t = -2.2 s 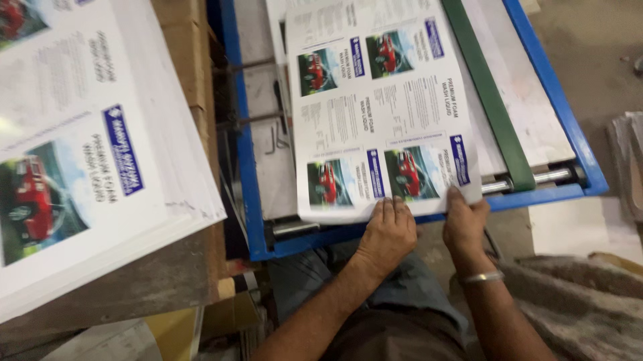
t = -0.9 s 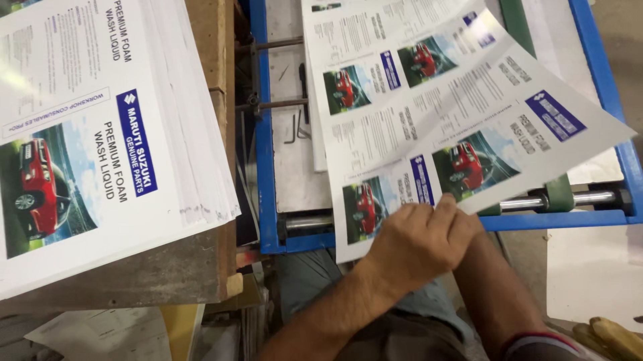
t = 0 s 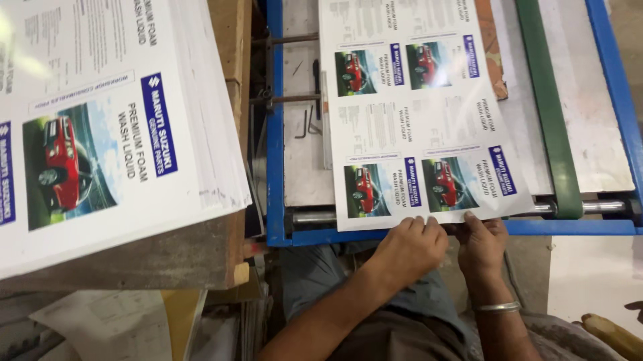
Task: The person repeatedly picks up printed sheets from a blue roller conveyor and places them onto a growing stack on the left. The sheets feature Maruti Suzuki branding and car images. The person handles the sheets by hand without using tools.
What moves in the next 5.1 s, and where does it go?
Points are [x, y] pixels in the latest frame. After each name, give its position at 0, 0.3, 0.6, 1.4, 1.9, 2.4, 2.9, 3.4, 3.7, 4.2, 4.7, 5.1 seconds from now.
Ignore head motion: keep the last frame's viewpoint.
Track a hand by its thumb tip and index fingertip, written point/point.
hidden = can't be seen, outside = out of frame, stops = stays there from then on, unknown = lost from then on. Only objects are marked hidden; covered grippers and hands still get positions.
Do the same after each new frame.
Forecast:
printed car label sheet: [417, 112] [418, 124] [412, 126] [398, 67] [404, 37] [404, 37] [404, 37] hidden hidden hidden hidden hidden
printed car label sheet: [80, 70] [80, 70] [70, 71] [36, 92] [208, 106] [394, 70] [413, 129] [399, 112] [395, 85] [401, 49] [401, 49] hidden
printed car label sheet: hidden hidden hidden hidden outside outside [44, 70] [37, 90] [31, 93] [176, 127] [361, 90] [411, 109]
printed car label sheet: hidden hidden hidden hidden hidden hidden hidden hidden hidden outside outside [25, 68]
left hand: [429, 245]/[434, 231] [256, 248]/[237, 230] [156, 211]/[148, 188] [137, 231]/[130, 203] [342, 238]/[336, 197] [157, 195]/[143, 164] [145, 223]/[142, 188] [151, 225]/[148, 201] [143, 250]/[140, 202] [346, 233]/[338, 191] [161, 197]/[147, 168] [158, 199]/[155, 185]
right hand: [468, 212]/[470, 200] [466, 225]/[471, 210] [457, 227]/[460, 213] [447, 157]/[438, 156] [365, 180]/[356, 148] [465, 148]/[471, 142] [474, 211]/[478, 201] [458, 182]/[461, 174] [454, 182]/[449, 176] [362, 205]/[342, 179] [462, 156]/[462, 145] [484, 181]/[489, 171]

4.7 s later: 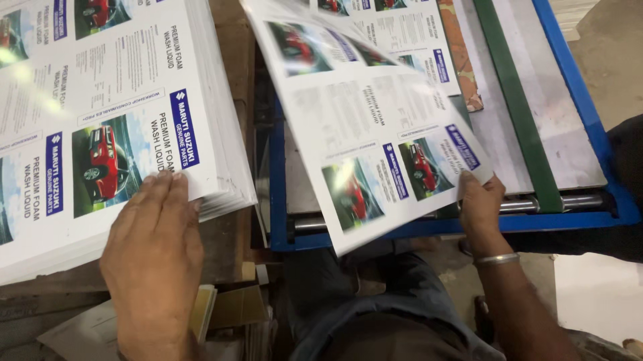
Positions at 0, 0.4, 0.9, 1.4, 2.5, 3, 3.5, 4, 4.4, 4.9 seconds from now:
printed car label sheet: [367, 110] [414, 128] [405, 148] [403, 109] [387, 49] [387, 49] hidden hidden hidden hidden
printed car label sheet: [85, 80] [95, 90] [105, 85] [89, 106] [307, 128] [409, 128] [409, 132] [407, 92] [403, 80] [403, 80]
printed car label sheet: hidden hidden hidden hidden [99, 123] [90, 99] [99, 93] [106, 107] [91, 142] [280, 133]
left hand: [190, 201]/[180, 175] [188, 203]/[188, 189] [177, 211]/[183, 195] [187, 230]/[188, 205] [283, 262]/[258, 222] [189, 206]/[189, 192] [179, 214]/[188, 197] [190, 230]/[194, 203] [127, 217]/[122, 207] [353, 305]/[332, 260]
right hand: [464, 171]/[464, 161] [487, 195]/[491, 186] [476, 223]/[478, 214] [469, 182]/[467, 173] [437, 174]/[434, 168] [485, 188]/[491, 177] [477, 199]/[483, 187] [480, 166]/[477, 159] [427, 192]/[418, 179] [417, 177]/[416, 157]

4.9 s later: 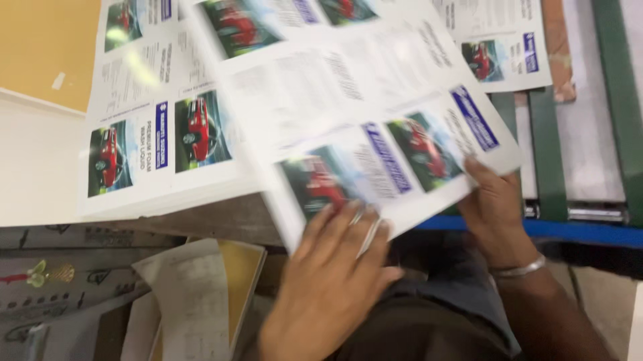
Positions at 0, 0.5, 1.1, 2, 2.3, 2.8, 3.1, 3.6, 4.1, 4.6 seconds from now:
printed car label sheet: [342, 85] [479, 112] [469, 113] [479, 96] [479, 96] hidden hidden hidden hidden hidden
printed car label sheet: [166, 70] [202, 62] [213, 79] [202, 92] [329, 104] [461, 92] [481, 113] [470, 111] [454, 90] [454, 90]
printed car label sheet: hidden hidden hidden [224, 93] [224, 93] [224, 93] [241, 73] [237, 70] [206, 94] [328, 103]
left hand: [390, 267]/[375, 222] [268, 168]/[271, 152] [265, 162]/[276, 156] [231, 151]/[227, 134] [410, 209]/[405, 178] [272, 162]/[268, 143] [268, 166]/[273, 155] [273, 169]/[275, 160] [232, 165]/[232, 146] [417, 237]/[405, 192]
right hand: [469, 161]/[471, 141] [553, 193]/[564, 182] [537, 195]/[548, 181] [502, 168]/[497, 158] [425, 167]/[418, 137] [531, 163]/[542, 150] [545, 201]/[554, 189] [526, 194]/[534, 180] [516, 180]/[512, 173] [438, 147]/[438, 126]

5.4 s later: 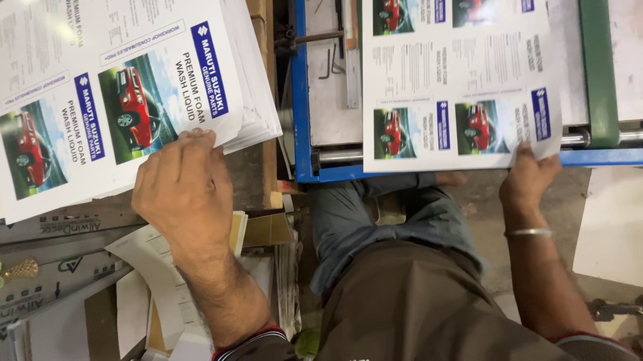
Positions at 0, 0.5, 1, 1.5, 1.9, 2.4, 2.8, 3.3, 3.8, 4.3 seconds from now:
printed car label sheet: [454, 62] [443, 83] [455, 27] [455, 27] [455, 27] hidden hidden hidden hidden hidden
printed car label sheet: [95, 35] [108, 35] [83, 61] [231, 59] [403, 49] [449, 75] [441, 91] [440, 47] [440, 24] [440, 24]
printed car label sheet: hidden hidden [202, 59] [202, 59] [202, 59] [98, 36] [100, 35] [102, 38] [97, 50] [343, 23]
left hand: [207, 146]/[208, 140] [202, 145]/[191, 135] [115, 134]/[112, 144] [389, 193]/[382, 160] [233, 157]/[208, 131] [208, 147]/[206, 140] [201, 153]/[193, 135] [204, 152]/[196, 128] [184, 141]/[179, 124] [314, 196]/[292, 166]
right hand: [524, 143]/[534, 127] [504, 164]/[507, 151] [491, 143]/[487, 133] [393, 127]/[388, 98] [493, 106]/[494, 92] [520, 153]/[527, 140] [508, 176]/[505, 167] [504, 129]/[502, 120] [437, 133]/[427, 113] [440, 97]/[446, 68]

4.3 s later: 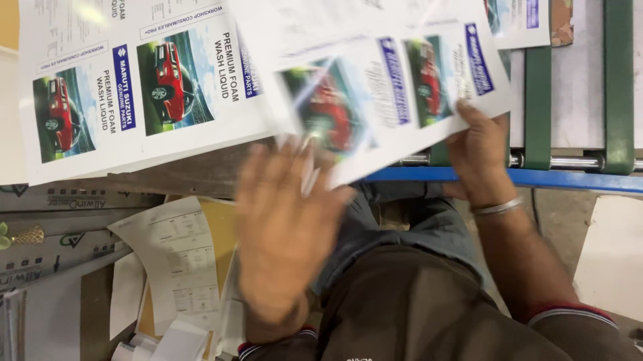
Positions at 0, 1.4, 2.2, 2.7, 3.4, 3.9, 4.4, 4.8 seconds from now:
printed car label sheet: [372, 25] [459, 61] [503, 37] hidden hidden hidden hidden hidden
printed car label sheet: [131, 22] [154, 12] [293, 36] [461, 44] [460, 101] [461, 59] [469, 13] [469, 13]
printed car label sheet: hidden hidden [103, 18] [137, 22] [167, 1] [151, 5] [203, 24] [361, 33]
left hand: [339, 186]/[321, 154] [236, 132]/[228, 117] [410, 199]/[405, 157] [240, 123]/[235, 107] [237, 122]/[234, 113] [234, 140]/[228, 117] [302, 132]/[302, 115] [359, 193]/[343, 155]
right hand: [462, 105]/[469, 78] [520, 132]/[523, 122] [426, 131]/[422, 108] [538, 119]/[549, 110] [521, 188]/[525, 177] [523, 137]/[519, 132] [443, 156]/[427, 124] [476, 105]/[475, 85]

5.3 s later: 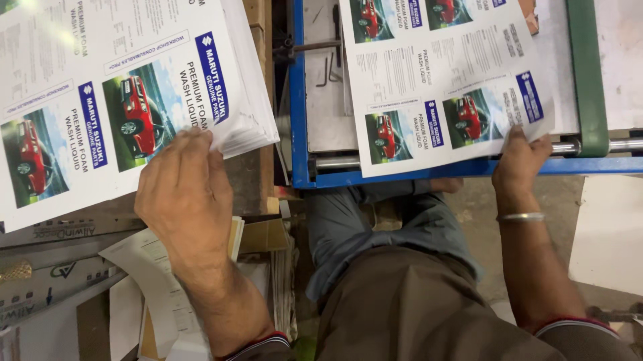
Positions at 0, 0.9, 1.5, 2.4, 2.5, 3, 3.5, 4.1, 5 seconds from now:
printed car label sheet: [437, 65] [435, 70] [428, 25] hidden hidden hidden hidden hidden hidden
printed car label sheet: [95, 42] [108, 41] [143, 75] [440, 63] [444, 77] [436, 105] [431, 56] [450, 36] hidden
printed car label sheet: hidden hidden [15, 118] [92, 47] [99, 44] [110, 32] [96, 38] [223, 76] [448, 76]
printed car label sheet: hidden hidden hidden hidden hidden hidden hidden [21, 72] [95, 42]
left hand: [212, 145]/[206, 129] [205, 150]/[200, 128] [256, 178]/[253, 150] [209, 150]/[192, 130] [205, 149]/[195, 126] [203, 149]/[199, 137] [203, 157]/[199, 139] [375, 182]/[372, 147] [210, 141]/[206, 129]
right hand: [515, 126]/[524, 113] [498, 142]/[500, 132] [416, 161]/[398, 129] [511, 134]/[526, 119] [511, 152]/[522, 136] [502, 187]/[506, 175] [497, 141]/[487, 139] [389, 151]/[374, 117] [514, 150]/[524, 135]

